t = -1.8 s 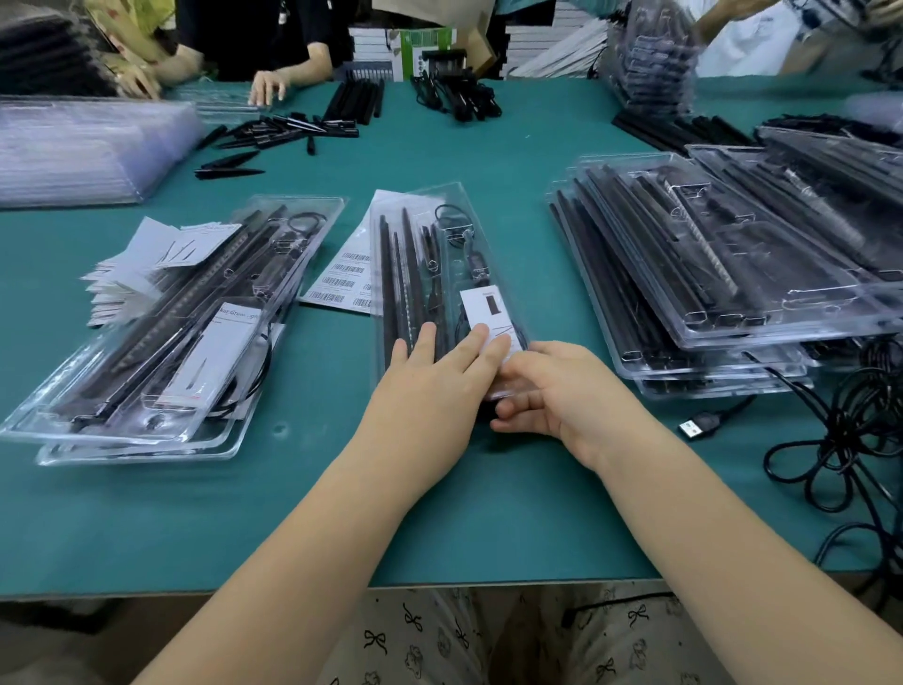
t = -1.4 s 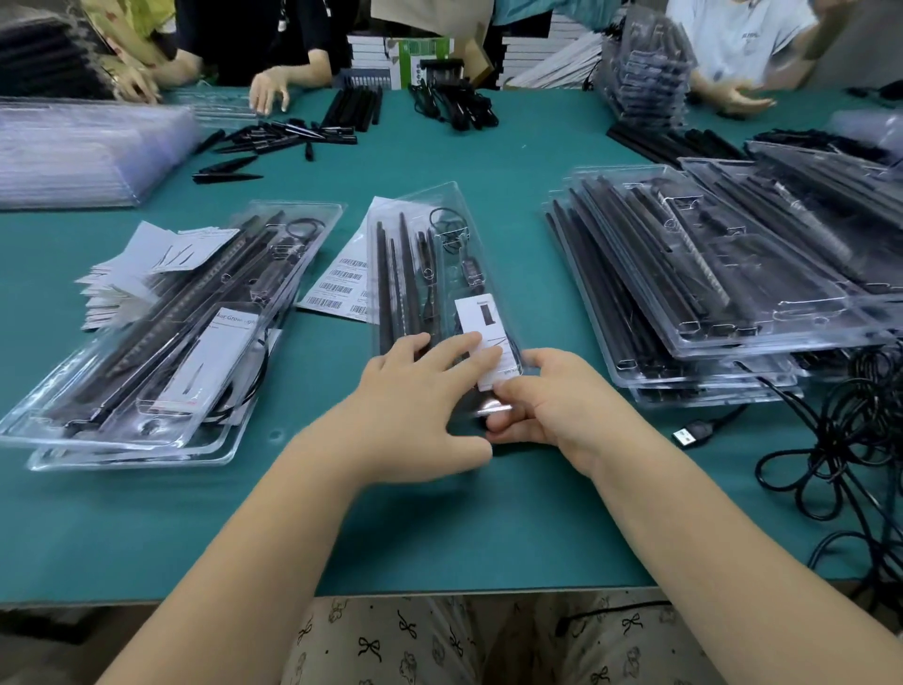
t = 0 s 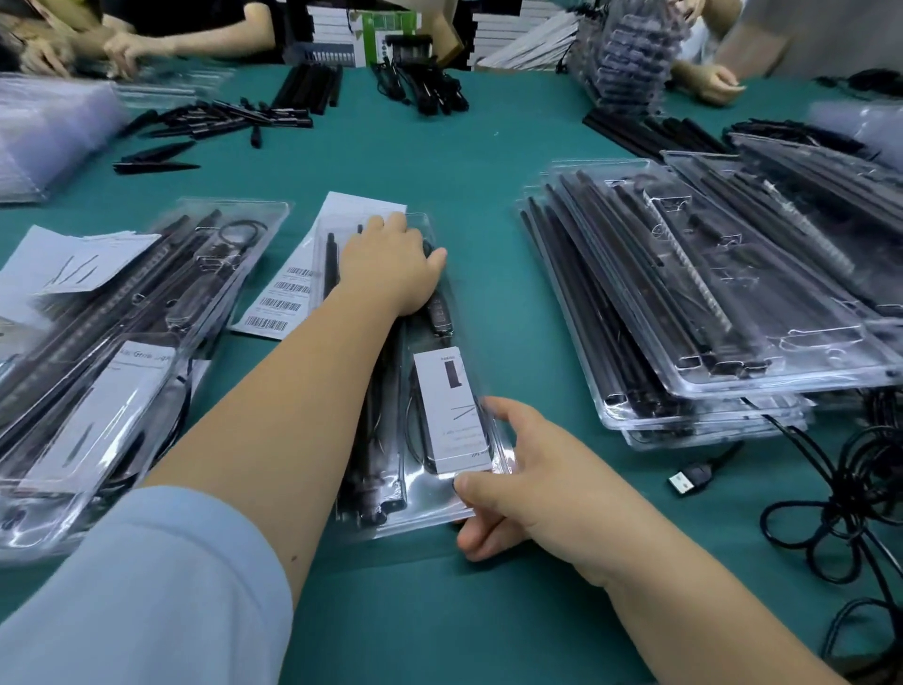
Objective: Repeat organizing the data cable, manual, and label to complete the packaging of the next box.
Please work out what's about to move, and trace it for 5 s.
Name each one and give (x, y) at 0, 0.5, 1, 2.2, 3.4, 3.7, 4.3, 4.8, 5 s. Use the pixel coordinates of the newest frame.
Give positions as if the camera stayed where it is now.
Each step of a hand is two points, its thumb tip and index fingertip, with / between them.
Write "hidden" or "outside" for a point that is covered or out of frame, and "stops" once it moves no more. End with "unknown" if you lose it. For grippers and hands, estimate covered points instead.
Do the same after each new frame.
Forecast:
clear blister pack with black rods and cable: (402, 356) (399, 362) (409, 380) (420, 388) (419, 391) (416, 385) (417, 385) (401, 395) (406, 393)
left hand: (437, 242)/(408, 242) (448, 256)/(414, 243) (429, 273)/(378, 209) (436, 269)/(394, 202) (438, 267)/(405, 215) (441, 264)/(422, 238) (456, 283)/(427, 247) (434, 290)/(429, 255) (436, 283)/(430, 254)
right hand: (452, 476)/(466, 410) (448, 481)/(481, 452) (437, 233)/(440, 238) (413, 240)/(419, 246) (434, 247)/(438, 248) (431, 243)/(439, 242) (426, 239)/(452, 246) (376, 380)/(365, 376) (416, 622)/(422, 612)

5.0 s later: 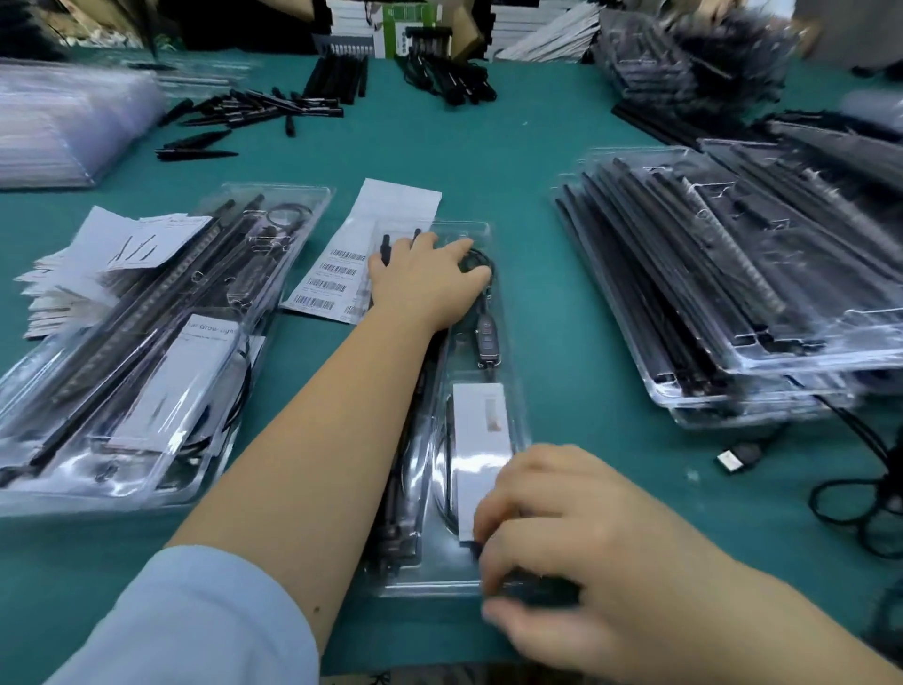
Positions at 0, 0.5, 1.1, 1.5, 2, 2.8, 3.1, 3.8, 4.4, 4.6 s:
clear blister pack with black rods and cable: (444, 374) (449, 373) (452, 374) (450, 386) (440, 365) (487, 369) (485, 376) (512, 393) stops
white barcode label sheet: (357, 251) (357, 251) (357, 251) (357, 251) (357, 251) (357, 251) (357, 251) (379, 251) (379, 268) (372, 277)
left hand: (478, 266)/(469, 239) (476, 266)/(468, 237) (477, 263)/(466, 244) (510, 304)/(462, 300) (499, 319)/(479, 315) (420, 292)/(440, 296) (402, 315)/(409, 332) (373, 296)/(375, 306) (403, 321)/(352, 300) (389, 338)/(321, 296)
right hand: (484, 578)/(490, 569) (506, 568)/(498, 567) (503, 575)/(514, 581) (493, 591)/(511, 590) (490, 588)/(466, 546) (495, 304)/(544, 297) (510, 327)/(532, 287) (433, 370)/(426, 306) (450, 355)/(426, 314) (453, 354)/(426, 312)

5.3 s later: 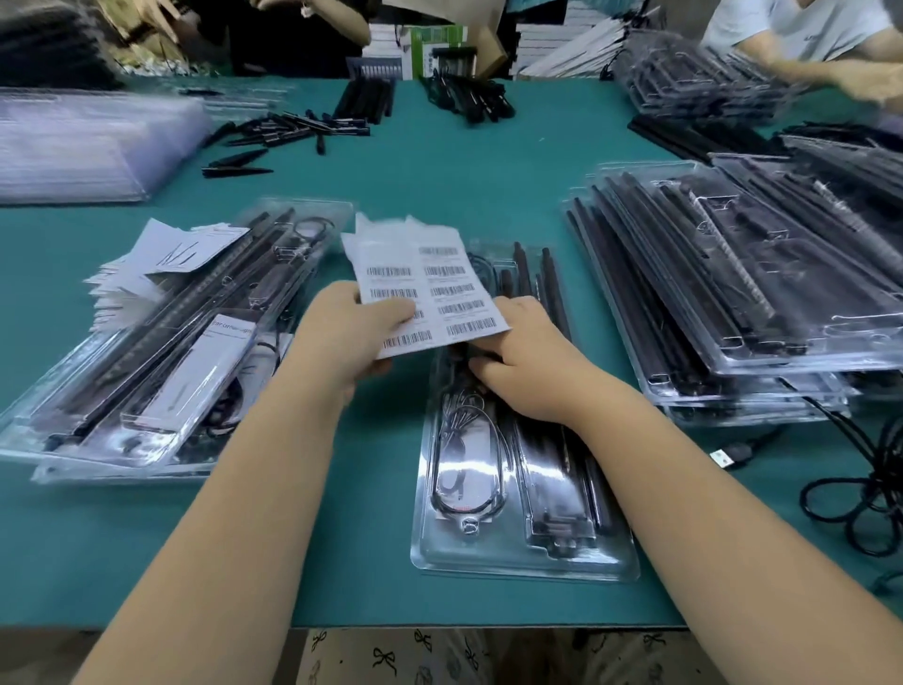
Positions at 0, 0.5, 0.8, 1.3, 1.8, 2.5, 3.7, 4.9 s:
white barcode label sheet: (419, 285) (439, 322) (454, 335) (469, 362) (470, 363) (471, 362) (465, 346) (481, 337)
small barcode sticker: (439, 253) (457, 297) (481, 311) hidden hidden hidden (488, 329) (515, 309)
left hand: (407, 303)/(406, 298) (462, 354)/(447, 338) (465, 397)/(456, 322) (488, 432)/(483, 343) (489, 433)/(469, 322) (491, 430)/(469, 320) (484, 410)/(450, 302) (489, 397)/(503, 251)
right hand: (474, 355)/(443, 334) (499, 301)/(486, 314) (483, 318)/(469, 292) (498, 324)/(476, 316) (484, 327)/(473, 323) (491, 330)/(478, 328) (516, 315)/(512, 280) (551, 300)/(524, 281)

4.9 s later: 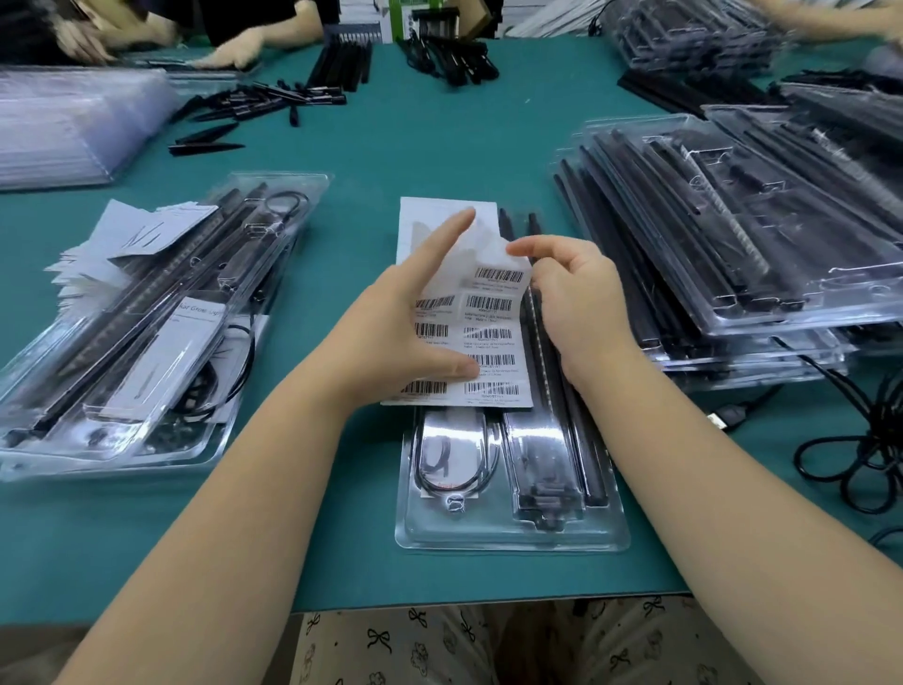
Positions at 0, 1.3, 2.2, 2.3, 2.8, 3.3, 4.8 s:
white barcode label sheet: (459, 306) (458, 308) (454, 305) (454, 302) (454, 302) (368, 302) (346, 304)
small barcode sticker: (498, 277) (494, 286) (488, 291) (488, 283) (537, 218) (509, 254) (424, 225)
left hand: (474, 370)/(481, 213) (453, 297)/(451, 236) (449, 290)/(451, 234) (446, 284)/(441, 228) (465, 289)/(434, 222) (388, 314)/(362, 210) (488, 359)/(456, 279)
right hand: (536, 266)/(507, 247) (483, 274)/(465, 269) (480, 279)/(468, 279) (482, 274)/(471, 274) (530, 238)/(545, 204) (523, 234)/(531, 240) (446, 223)/(450, 231)

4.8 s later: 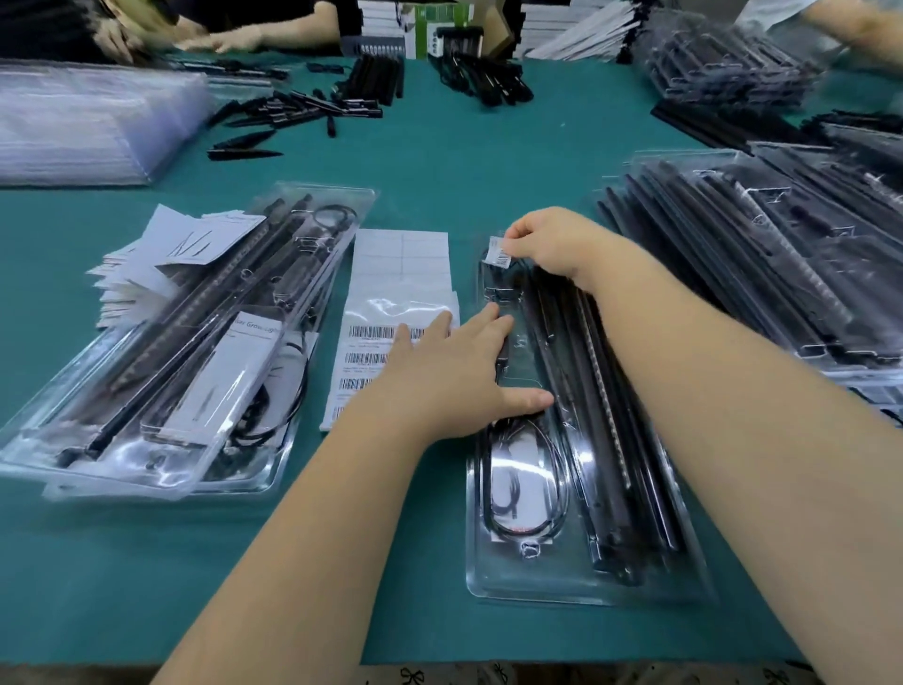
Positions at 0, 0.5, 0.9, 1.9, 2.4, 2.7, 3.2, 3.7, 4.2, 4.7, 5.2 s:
clear blister pack with black rods and cable: (562, 393) (562, 393) (562, 393) (562, 393) (562, 393) (562, 393) (565, 384) (563, 387) (565, 390) (561, 387) (558, 370)
small barcode sticker: (498, 253) (510, 266) (507, 274) (517, 267) stops
left hand: (550, 392)/(510, 305) (551, 392)/(511, 305) (548, 393)/(509, 307) (550, 391)/(510, 307) (553, 395)/(516, 308) (558, 399)/(522, 308) (560, 402)/(525, 309) (559, 405)/(524, 311) (560, 409)/(527, 313) (556, 405)/(520, 315) (499, 347)/(473, 280)
right hand: (498, 246)/(502, 255) (504, 255)/(506, 255) (486, 250)/(514, 226) (495, 240)/(504, 238) (504, 225)/(513, 242) (515, 230)/(522, 229) (528, 230)/(516, 230) (523, 240)/(510, 238) (522, 234)/(508, 236) (515, 239)/(506, 229) (505, 361)/(492, 364)

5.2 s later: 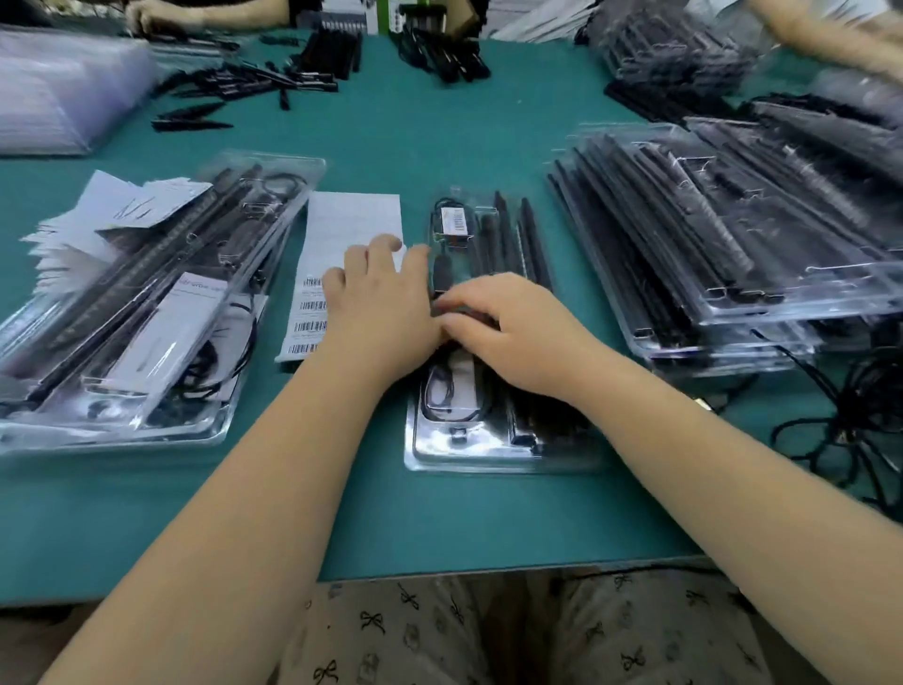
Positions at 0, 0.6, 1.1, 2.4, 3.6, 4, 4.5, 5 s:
clear blister pack with black rods and cable: (494, 318) (497, 318) (497, 317) (504, 302) (174, 268) (177, 274) (173, 275) (163, 263)
small barcode sticker: (453, 220) (453, 220) (453, 220) (474, 176) (176, 158) (168, 161) (153, 163) (168, 147)
left hand: (446, 305)/(421, 243) (461, 415)/(434, 414) (443, 376)/(433, 391) (473, 404)/(443, 347) (26, 358)/(30, 299) (21, 375)/(52, 315) (30, 332)/(12, 305) (491, 292)/(499, 282)
right hand: (447, 313)/(438, 319) (447, 327)/(429, 299) (444, 330)/(430, 300) (551, 246)/(572, 209) (171, 294)/(228, 271) (176, 299)/(271, 247) (250, 234)/(301, 222) (485, 339)/(473, 315)

